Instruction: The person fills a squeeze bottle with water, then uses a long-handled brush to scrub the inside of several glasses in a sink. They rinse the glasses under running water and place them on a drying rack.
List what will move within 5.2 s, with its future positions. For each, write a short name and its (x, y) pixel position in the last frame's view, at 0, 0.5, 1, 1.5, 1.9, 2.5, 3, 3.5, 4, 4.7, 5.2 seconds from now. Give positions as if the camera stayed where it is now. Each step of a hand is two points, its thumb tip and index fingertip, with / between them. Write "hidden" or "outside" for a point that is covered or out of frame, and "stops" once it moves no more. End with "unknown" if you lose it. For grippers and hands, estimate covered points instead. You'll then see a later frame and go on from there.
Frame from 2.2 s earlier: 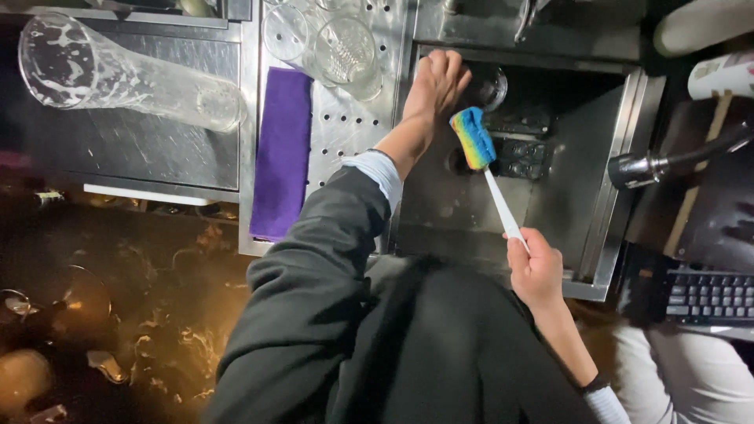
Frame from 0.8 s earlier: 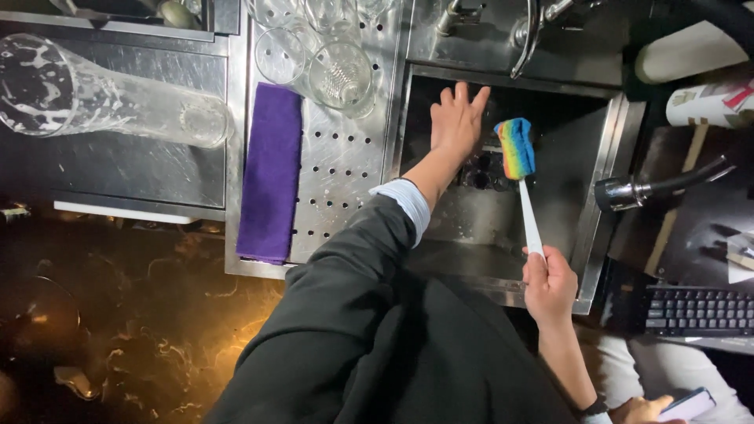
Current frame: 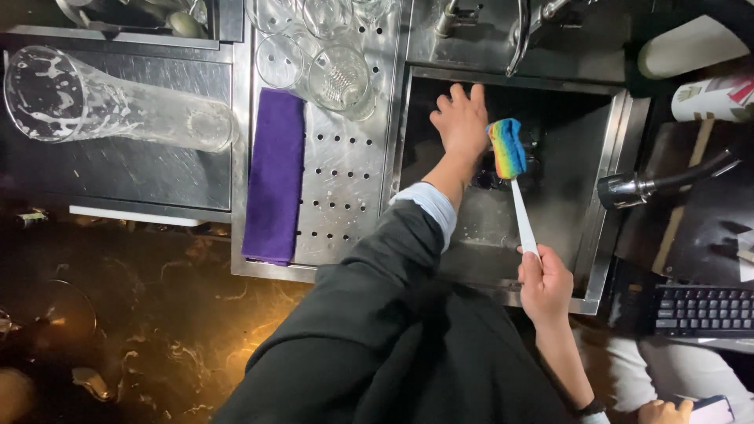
long-handled rainbow sponge brush: (516, 188) (523, 188) (506, 187) (526, 186) (535, 198) (540, 192) (549, 196) (544, 191) (551, 187) (485, 266) (307, 218)
tall glass carafe: hidden hidden hidden hidden (468, 119) (473, 143) (474, 186) (480, 186) (478, 187) (351, 246) (269, 225)
small clear plastic cup: hidden hidden (379, 194) (372, 140) stops
small clear plastic cup: hidden hidden (356, 181) (342, 178) stops
left hand: (472, 121)/(474, 102) (493, 132)/(498, 106) (397, 189)/(375, 173) (447, 185)/(446, 164) (481, 135)/(450, 102) (487, 155)/(461, 123) (502, 147)/(473, 138) (483, 135)/(484, 159) (497, 135)/(494, 143) (393, 259)/(405, 213) (321, 226)/(335, 212)
right hand: (530, 253)/(519, 254) (537, 253)/(525, 253) (523, 249)/(514, 252) (539, 249)/(526, 250) (545, 259)/(534, 259) (548, 255)/(537, 254) (554, 262)/(542, 261) (552, 254)/(540, 255) (563, 256)/(550, 265) (571, 305)/(559, 294) (354, 244)/(367, 243)

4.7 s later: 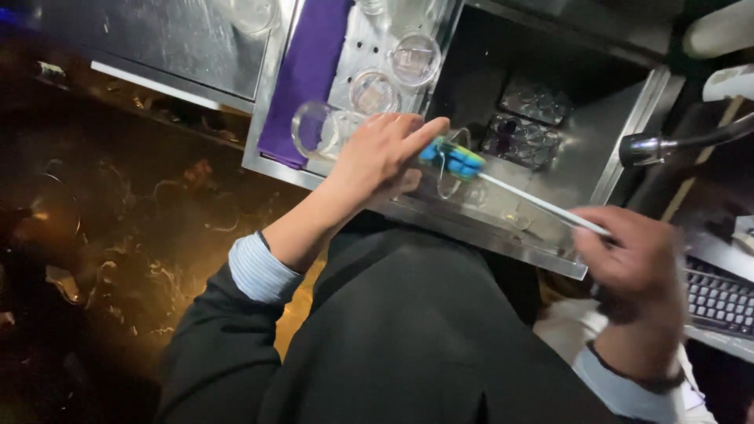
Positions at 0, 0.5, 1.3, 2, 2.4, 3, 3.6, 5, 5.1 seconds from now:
long-handled rainbow sponge brush: (504, 186) (336, 119) (335, 127) (350, 122) (345, 114) (346, 120) (367, 115) (422, 119) (428, 119)
tall glass carafe: (377, 147) (303, 104) (312, 106) (310, 101) (315, 105) (313, 103) (305, 101) (263, 82) (262, 81)
left hand: (413, 174)/(440, 119) (354, 116)/(373, 102) (371, 118)/(385, 103) (365, 104)/(378, 92) (367, 105)/(381, 97) (369, 110)/(379, 96) (345, 98)/(368, 90) (291, 83)/(319, 59) (286, 73)/(314, 56)
right hand: (580, 229)/(569, 221) (377, 153)/(389, 156) (371, 147)/(390, 164) (397, 137)/(412, 146) (391, 126)/(399, 141) (390, 140)/(399, 151) (419, 135)/(416, 136) (498, 146)/(496, 147) (497, 145)/(495, 151)

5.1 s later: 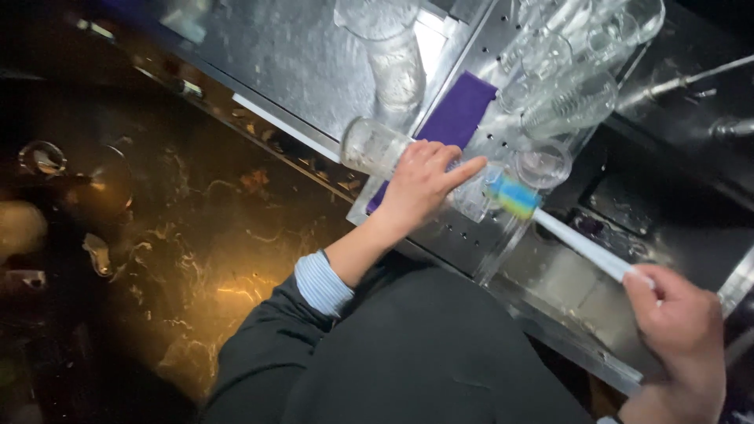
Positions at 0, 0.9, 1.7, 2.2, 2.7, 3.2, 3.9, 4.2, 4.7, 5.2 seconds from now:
long-handled rainbow sponge brush: (556, 227) (574, 195) (482, 202) (466, 205) (487, 202) (472, 202) (471, 201) (471, 204) (487, 204) (465, 204)
left hand: (441, 164)/(480, 160) (468, 196)/(457, 144) (434, 201)/(390, 141) (447, 206)/(394, 142) (445, 206)/(393, 132) (447, 214)/(394, 137) (434, 224)/(391, 140) (449, 206)/(391, 134) (439, 202)/(382, 131) (444, 204)/(382, 139)
right hand: (636, 278)/(628, 281) (618, 269)/(613, 266) (501, 269)/(496, 271) (499, 267)/(490, 260) (512, 268)/(504, 266) (505, 263)/(499, 259) (506, 261)/(497, 265) (504, 261)/(498, 261) (512, 265)/(502, 267) (500, 261)/(495, 262)

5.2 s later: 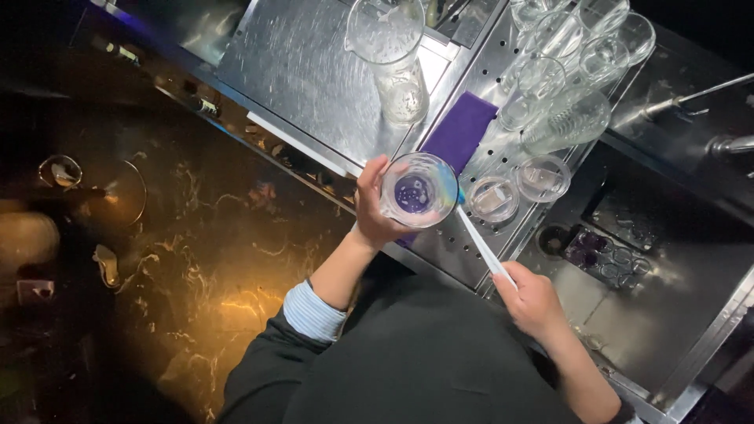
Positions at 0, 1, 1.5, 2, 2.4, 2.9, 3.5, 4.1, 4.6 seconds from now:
long-handled rainbow sponge brush: (464, 218) (505, 199) (572, 237) (624, 288) (628, 300) (623, 302) (635, 316) (649, 317) (672, 321)
tall glass carafe: (416, 192) (319, 83) (310, 67) stops
tall glass carafe: hidden hidden hidden hidden hidden (560, 195) (599, 250) (603, 262) (563, 267)
left hand: (442, 217)/(383, 155) (336, 69)/(268, 44) (337, 118)/(307, 113) (601, 262)/(592, 234) (546, 206)/(565, 186) (580, 197)/(576, 194) (620, 196)/(609, 221) (619, 208)/(635, 241) (601, 292)/(641, 230)
right hand: (498, 274)/(494, 275) (531, 261)/(519, 265) (578, 287)/(566, 289) (615, 341)/(615, 343) (612, 351)/(606, 354) (612, 352)/(605, 355) (617, 363)/(613, 360) (626, 363)/(622, 361) (642, 370)/(633, 372)

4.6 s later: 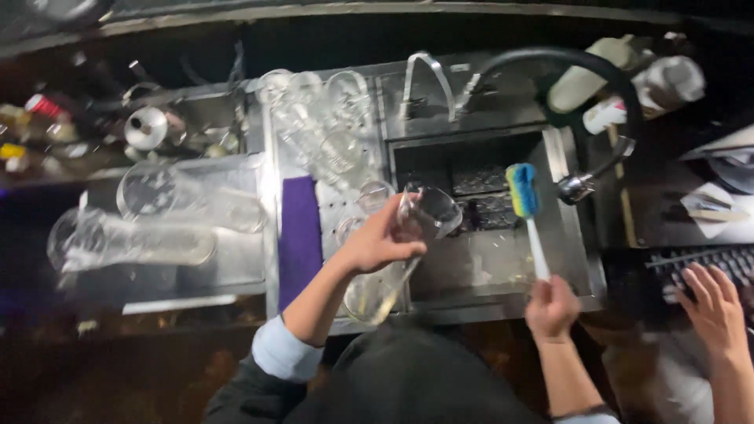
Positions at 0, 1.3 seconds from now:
long-handled rainbow sponge brush: (533, 230) (386, 272)
tall glass carafe: (398, 256) (366, 273)
left hand: (430, 255)/(424, 196) (403, 281)/(427, 266)
right hand: (545, 279)/(544, 284) (433, 298)/(436, 304)

